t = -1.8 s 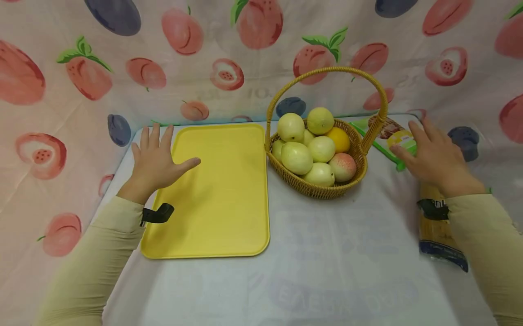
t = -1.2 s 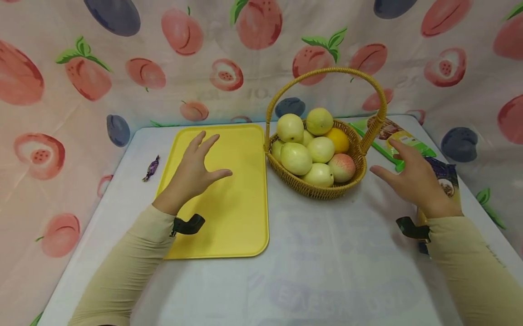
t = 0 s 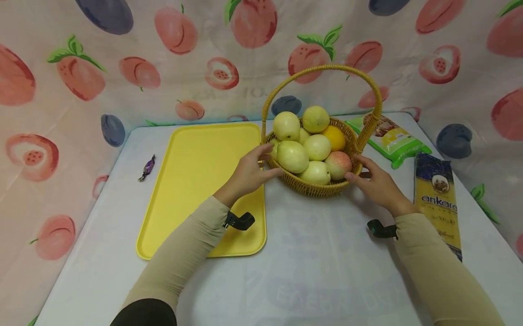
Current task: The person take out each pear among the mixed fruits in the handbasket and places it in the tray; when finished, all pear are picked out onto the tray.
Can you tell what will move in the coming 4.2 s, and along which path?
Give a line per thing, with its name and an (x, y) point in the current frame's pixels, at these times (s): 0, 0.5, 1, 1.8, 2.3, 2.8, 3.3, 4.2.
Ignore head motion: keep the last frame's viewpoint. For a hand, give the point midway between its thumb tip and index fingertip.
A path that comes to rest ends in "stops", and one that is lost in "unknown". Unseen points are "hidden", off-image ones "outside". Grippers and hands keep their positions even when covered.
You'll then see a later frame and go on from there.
pale yellow-green pear: (293, 157) (293, 157) (296, 158) (290, 156) (268, 157) (233, 158) (200, 157) (186, 142)
left hand: (280, 157) (291, 153) (301, 154) (294, 154) (273, 154) (237, 156) (203, 153) (187, 137)

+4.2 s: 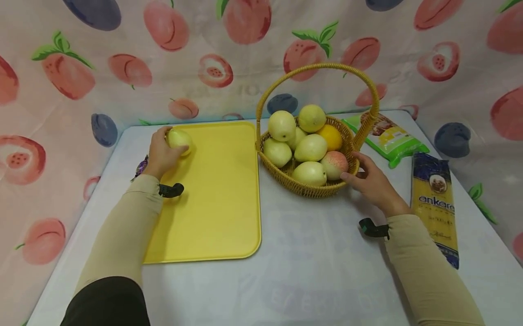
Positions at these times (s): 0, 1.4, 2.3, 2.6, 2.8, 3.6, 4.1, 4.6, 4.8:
pale yellow-green pear: (179, 142) (178, 129) stops
left hand: (181, 136) (176, 121) (181, 126) (197, 137) (207, 143) (263, 157) (296, 160) (313, 162) (318, 166)

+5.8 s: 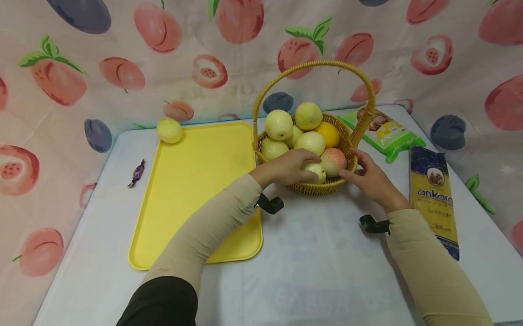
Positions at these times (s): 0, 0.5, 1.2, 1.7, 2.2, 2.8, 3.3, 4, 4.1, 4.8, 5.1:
pale yellow-green pear: (311, 172) (312, 173) (312, 170) (313, 169) (304, 165) (318, 169) (317, 169) (302, 164) (301, 165) (285, 160) (267, 162)
left hand: (321, 169) (326, 172) (320, 175) (317, 169) (313, 159) (326, 168) (330, 169) (309, 162) (306, 163) (288, 160) (275, 160)

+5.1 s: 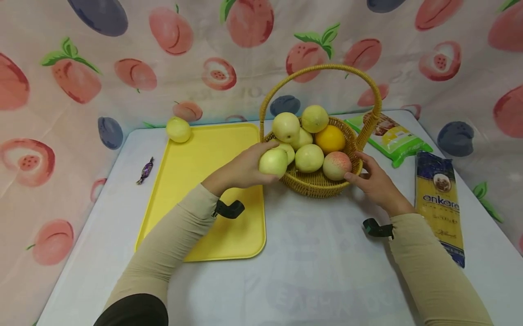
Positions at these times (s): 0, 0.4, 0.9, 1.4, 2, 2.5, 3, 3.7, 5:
pale yellow-green pear: (273, 163) (255, 164) (229, 152) (223, 140) (219, 132) (218, 131) (218, 130) stops
left hand: (281, 161) (261, 163) (232, 150) (226, 137) (221, 128) (218, 124) (218, 124) (218, 122) (239, 139)

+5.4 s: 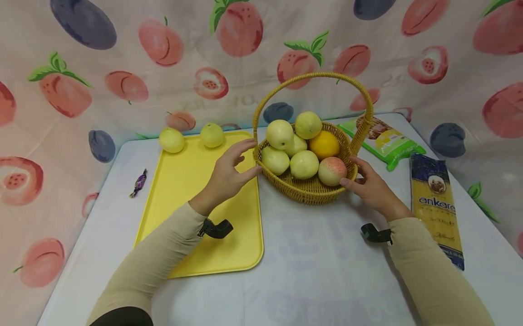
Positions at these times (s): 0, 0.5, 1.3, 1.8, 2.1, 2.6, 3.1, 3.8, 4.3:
pale yellow-green pear: (279, 134) (279, 134) (280, 133) (282, 132) (284, 133) (289, 136) (292, 137) (291, 139) (290, 145)
left hand: (262, 155) (296, 151) (292, 128) (290, 126) (290, 127) (294, 132) (298, 132) (298, 135) (298, 143)

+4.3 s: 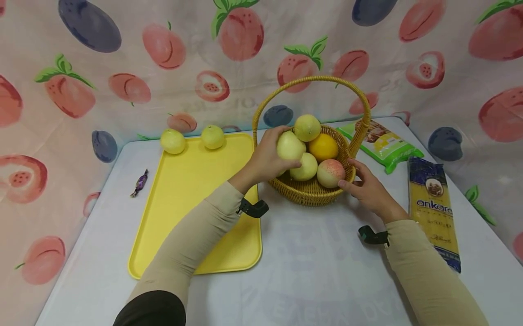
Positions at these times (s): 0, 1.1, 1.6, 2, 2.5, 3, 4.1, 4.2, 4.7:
pale yellow-green pear: (289, 147) (231, 157) (191, 160) (174, 160) (164, 158) stops
left hand: (297, 144) (236, 153) (194, 154) (177, 153) (168, 151) (169, 150) (165, 150) (165, 150) (174, 147)

